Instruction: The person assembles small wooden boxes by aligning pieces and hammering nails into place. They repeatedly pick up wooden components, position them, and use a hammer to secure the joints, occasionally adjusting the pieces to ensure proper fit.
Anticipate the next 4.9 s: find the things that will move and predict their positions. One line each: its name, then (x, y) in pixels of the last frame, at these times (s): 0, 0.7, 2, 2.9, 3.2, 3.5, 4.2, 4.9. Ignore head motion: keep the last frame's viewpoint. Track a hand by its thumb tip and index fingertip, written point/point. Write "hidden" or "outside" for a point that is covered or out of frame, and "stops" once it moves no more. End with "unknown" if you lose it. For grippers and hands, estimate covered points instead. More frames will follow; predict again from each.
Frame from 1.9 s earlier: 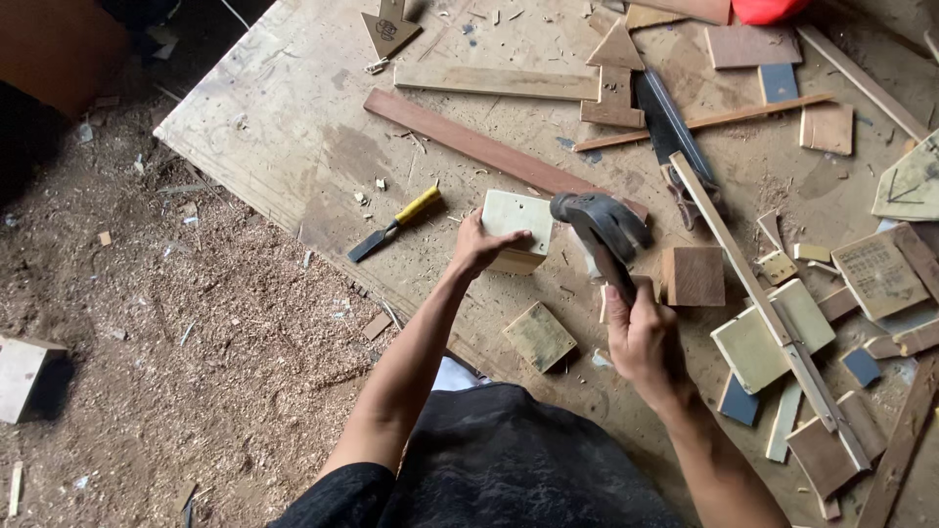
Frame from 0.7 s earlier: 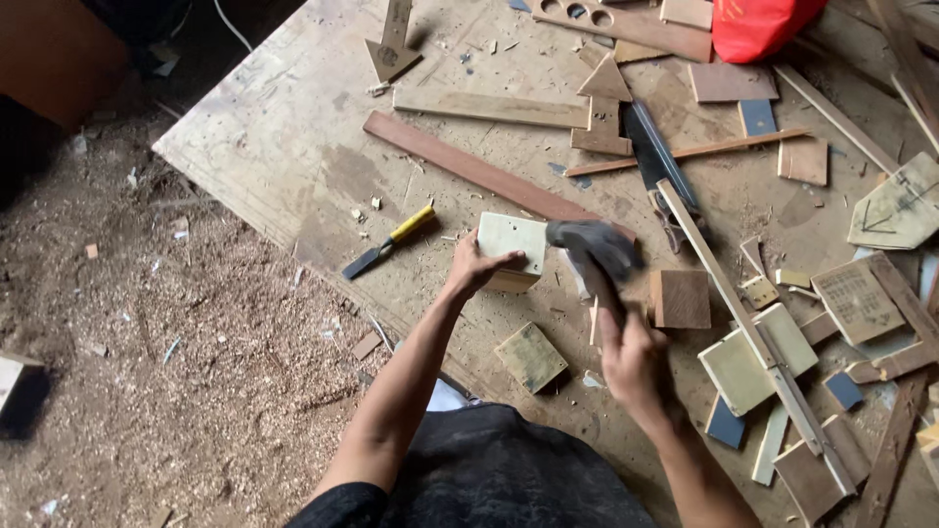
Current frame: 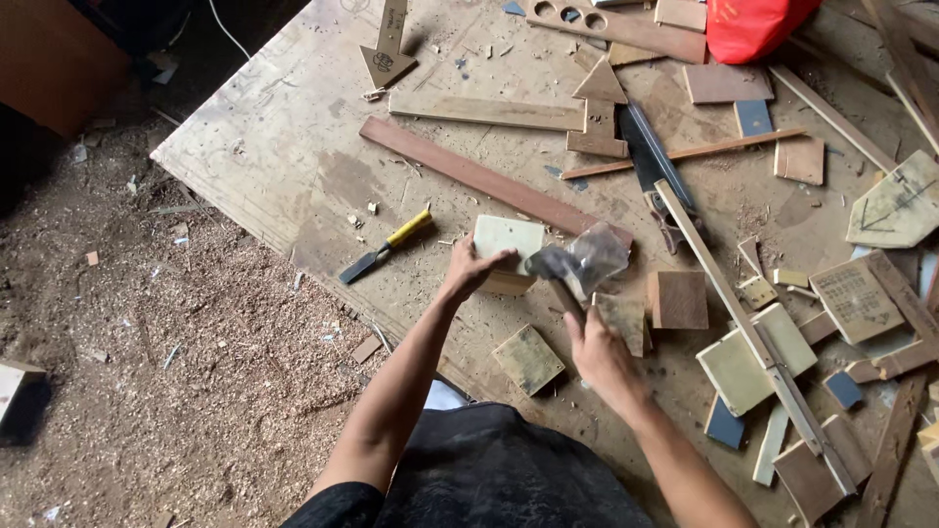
claw hammer with wooden handle: (569, 298) (605, 292) (572, 305) (594, 291) (589, 310) (583, 319) (596, 354) (577, 368)
L-shaped wooden box assembly: (508, 252) (508, 254) (512, 260) (502, 284) (493, 285) (471, 253) (465, 289) (468, 295)
left hand: (511, 254)/(496, 237) (511, 251)/(501, 238) (500, 248)/(497, 244) (483, 248)/(483, 246) (468, 242)/(476, 248) (488, 265)/(489, 255) (482, 352)/(493, 306) (449, 330)/(459, 264)
right hand: (568, 317)/(575, 322) (604, 326)/(612, 305) (579, 325)/(589, 321) (598, 312)/(601, 334) (592, 328)/(588, 348) (581, 336)/(584, 351) (595, 362)/(584, 371) (562, 382)/(586, 381)

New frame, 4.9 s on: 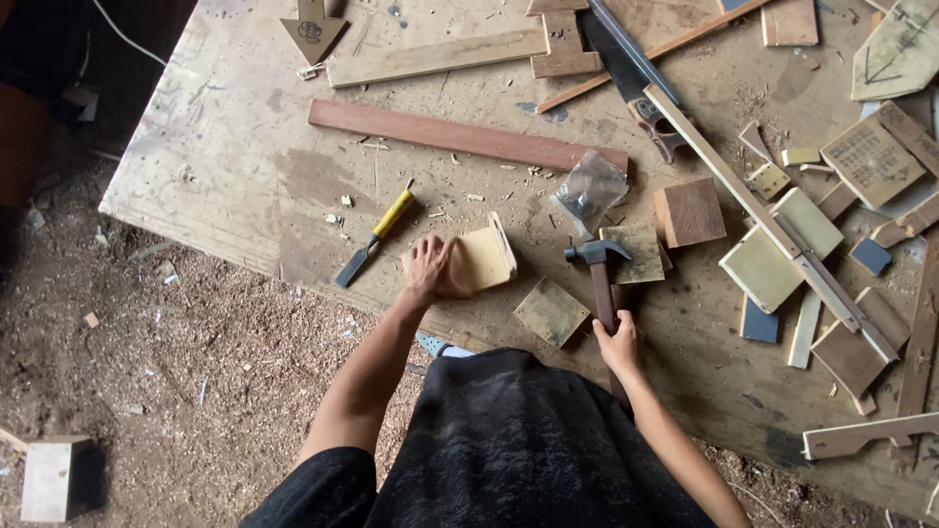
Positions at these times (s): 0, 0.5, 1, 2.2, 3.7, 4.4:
claw hammer with wooden handle: (605, 298) (603, 283) (603, 283) (603, 283) (646, 318) (742, 313)
L-shaped wooden box assembly: (472, 260) (465, 255) (460, 242) (477, 222) (492, 232) (492, 232)
left hand: (466, 300)/(453, 232) (453, 255)/(480, 266) (468, 256)/(446, 263) (457, 229)/(447, 206) (529, 311)/(531, 299) (604, 279)/(584, 272)
right hand: (593, 314)/(616, 305) (574, 288)/(587, 277) (489, 284)/(490, 262) (486, 246)/(504, 248) (625, 337)/(637, 339) (658, 301)/(676, 280)

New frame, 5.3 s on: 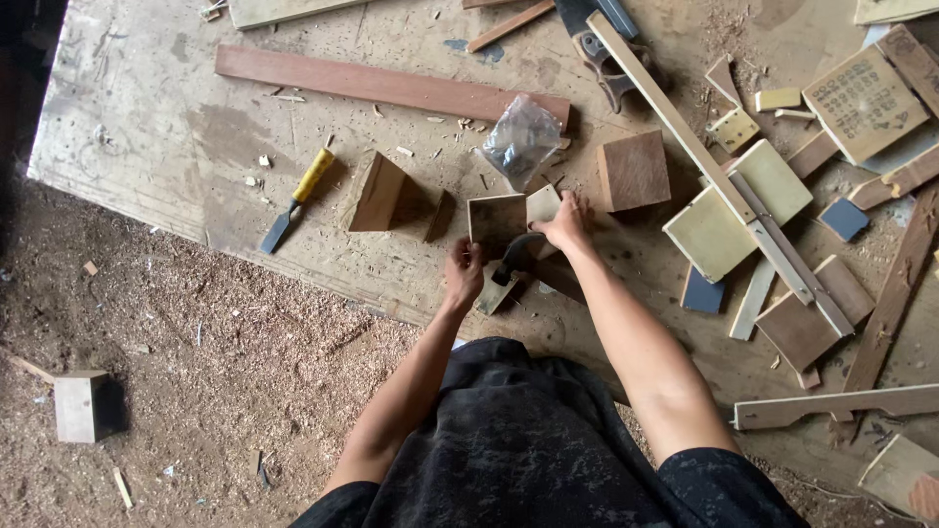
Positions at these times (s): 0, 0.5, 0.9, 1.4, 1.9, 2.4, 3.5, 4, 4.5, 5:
L-shaped wooden box assembly: (392, 199) (392, 199) (392, 199) (392, 199) (392, 199) (392, 199) (392, 199) (391, 232) (389, 211) (383, 214)
pale square wooden panel: (544, 207) (570, 176) (509, 210) (458, 218) (438, 222) (441, 248) (394, 202) (400, 205) (423, 206) (408, 212)
stained square wooden panel: (496, 224) (493, 203) (455, 216) (455, 216) (455, 216) (455, 216) hidden hidden hidden hidden
left hand: (478, 243)/(480, 241) (494, 229)/(501, 240) (489, 237)/(487, 218) (444, 272)/(434, 240) (437, 244)/(446, 214) (421, 237)/(438, 231) (324, 233)/(332, 214) (353, 229)/(359, 183) (398, 269)/(355, 169) (394, 282)/(351, 168)
right hand: (532, 225)/(561, 195) (573, 172)/(586, 174) (519, 212)/(522, 196) (465, 235)/(465, 228) (453, 242)/(440, 211) (443, 306)/(424, 212) (418, 204)/(427, 162) (429, 203)/(443, 155) (427, 194)/(451, 153) (415, 201)/(437, 156)

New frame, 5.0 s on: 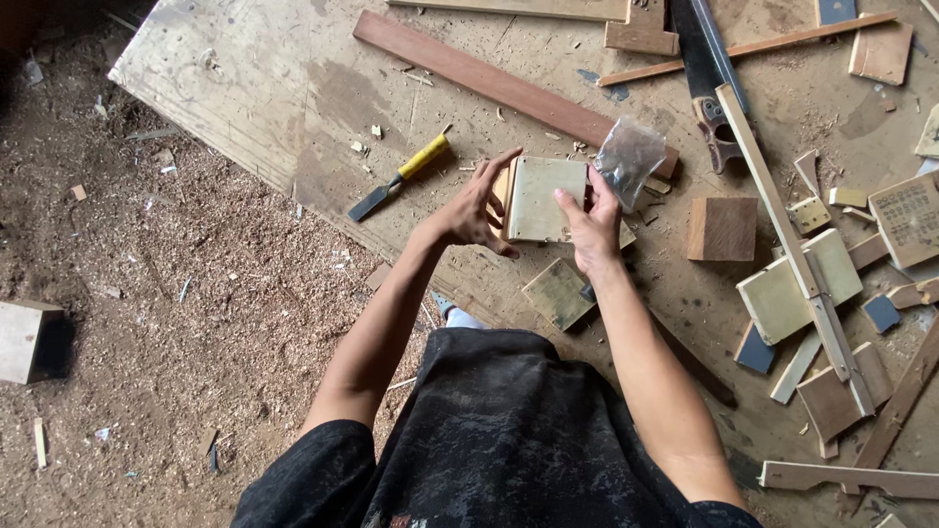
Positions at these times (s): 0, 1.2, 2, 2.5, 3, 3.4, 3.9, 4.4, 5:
pale square wooden panel: (547, 199) (548, 191) (548, 195) (547, 193) (549, 191) (547, 189) (545, 191) (625, 225) (585, 229)
left hand: (516, 259)/(519, 144) (522, 201)/(519, 145) (522, 202)/(517, 151) (521, 205)/(520, 146) (524, 196)/(521, 146) (521, 192)/(518, 144) (520, 195)/(515, 146) (447, 197)/(449, 190) (538, 256)/(533, 243)
right hand: (557, 192)/(578, 161) (554, 184)/(581, 153) (556, 187)/(582, 158) (561, 186)/(583, 157) (553, 183)/(579, 154) (549, 195)/(573, 168) (592, 190)/(593, 183) (630, 233)/(629, 233) (634, 211)/(639, 204)

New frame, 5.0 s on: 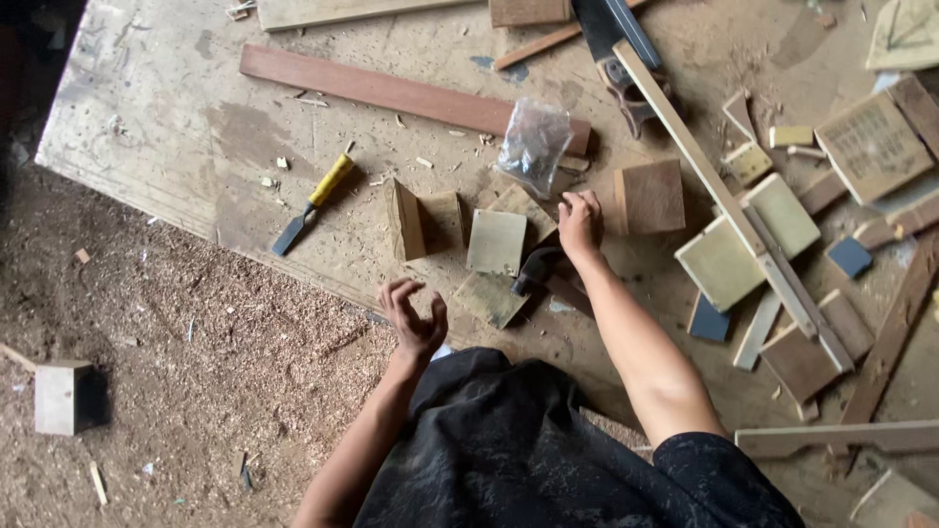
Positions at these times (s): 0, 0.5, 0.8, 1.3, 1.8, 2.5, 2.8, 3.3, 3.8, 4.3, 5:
L-shaped wooden box assembly: (421, 221) (421, 221) (421, 221) (421, 221) (412, 222) (408, 234) (405, 231) (400, 222) (404, 222) (398, 223) (382, 232)
pale square wooden panel: (497, 242) (497, 242) (510, 244) (415, 240) (413, 232) (415, 234) (418, 236) (419, 233) (420, 233) (420, 230) (413, 238)
small metal nail: hidden (575, 214) hidden hidden hidden hidden hidden hidden hidden hidden (382, 180)
left hand: (433, 293)/(420, 284) (490, 267)/(459, 250) (503, 252)/(493, 255) (318, 229)/(324, 191) (343, 216)/(353, 181) (376, 227)/(369, 180) (391, 247)/(374, 189) (391, 244)/(365, 184) (400, 241)/(384, 189) stops
right hand: (563, 209)/(567, 201) (542, 221)/(544, 221) (523, 231)/(524, 228) (421, 213)/(420, 210) (423, 209)/(423, 208) (432, 207)/(432, 205) (433, 209)/(433, 206) (437, 206)/(436, 202) (439, 206)/(438, 201) (437, 203)/(435, 200) (388, 198)/(388, 190)

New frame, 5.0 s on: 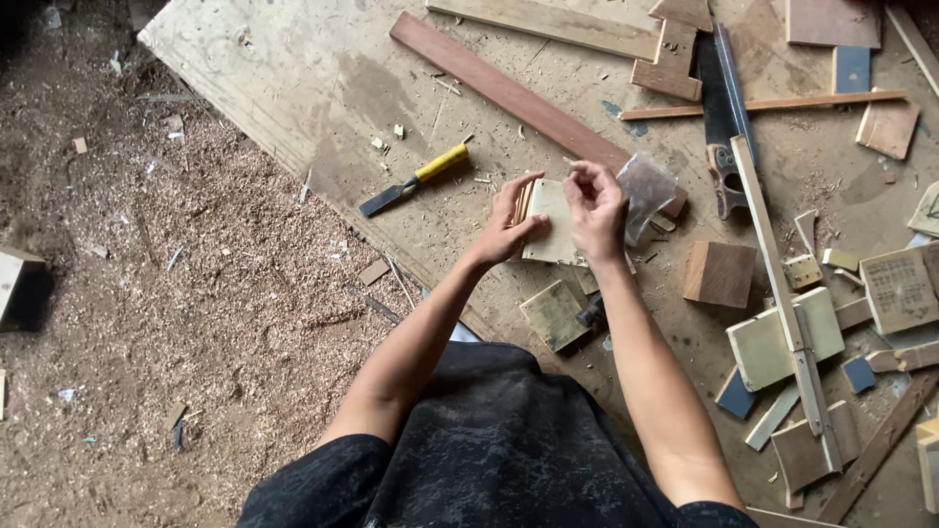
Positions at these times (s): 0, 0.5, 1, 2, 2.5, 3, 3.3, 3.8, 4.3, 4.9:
pale square wooden panel: (555, 223) (553, 227) (550, 226) (567, 237) (593, 242) (577, 252) (575, 246) (567, 238) stops
small metal nail: (568, 163) (551, 179) (549, 179) hidden hidden hidden hidden hidden hidden hidden
left hand: (547, 221)/(539, 176) (548, 224)/(541, 179) (546, 222)/(538, 178) (558, 235)/(536, 176) (586, 256)/(574, 213) (574, 241)/(577, 202) (569, 235)/(570, 199) (559, 222)/(564, 191) (497, 186)/(508, 172) (508, 194)/(515, 182)
right hand: (566, 179)/(567, 173) (550, 182)/(554, 180) (547, 181)/(551, 179) (578, 201)/(577, 203) (619, 216)/(590, 209) (607, 230)/(595, 215) (601, 217)/(596, 213) (592, 207)/(582, 196) (579, 215)/(580, 193) (572, 210)/(576, 193)

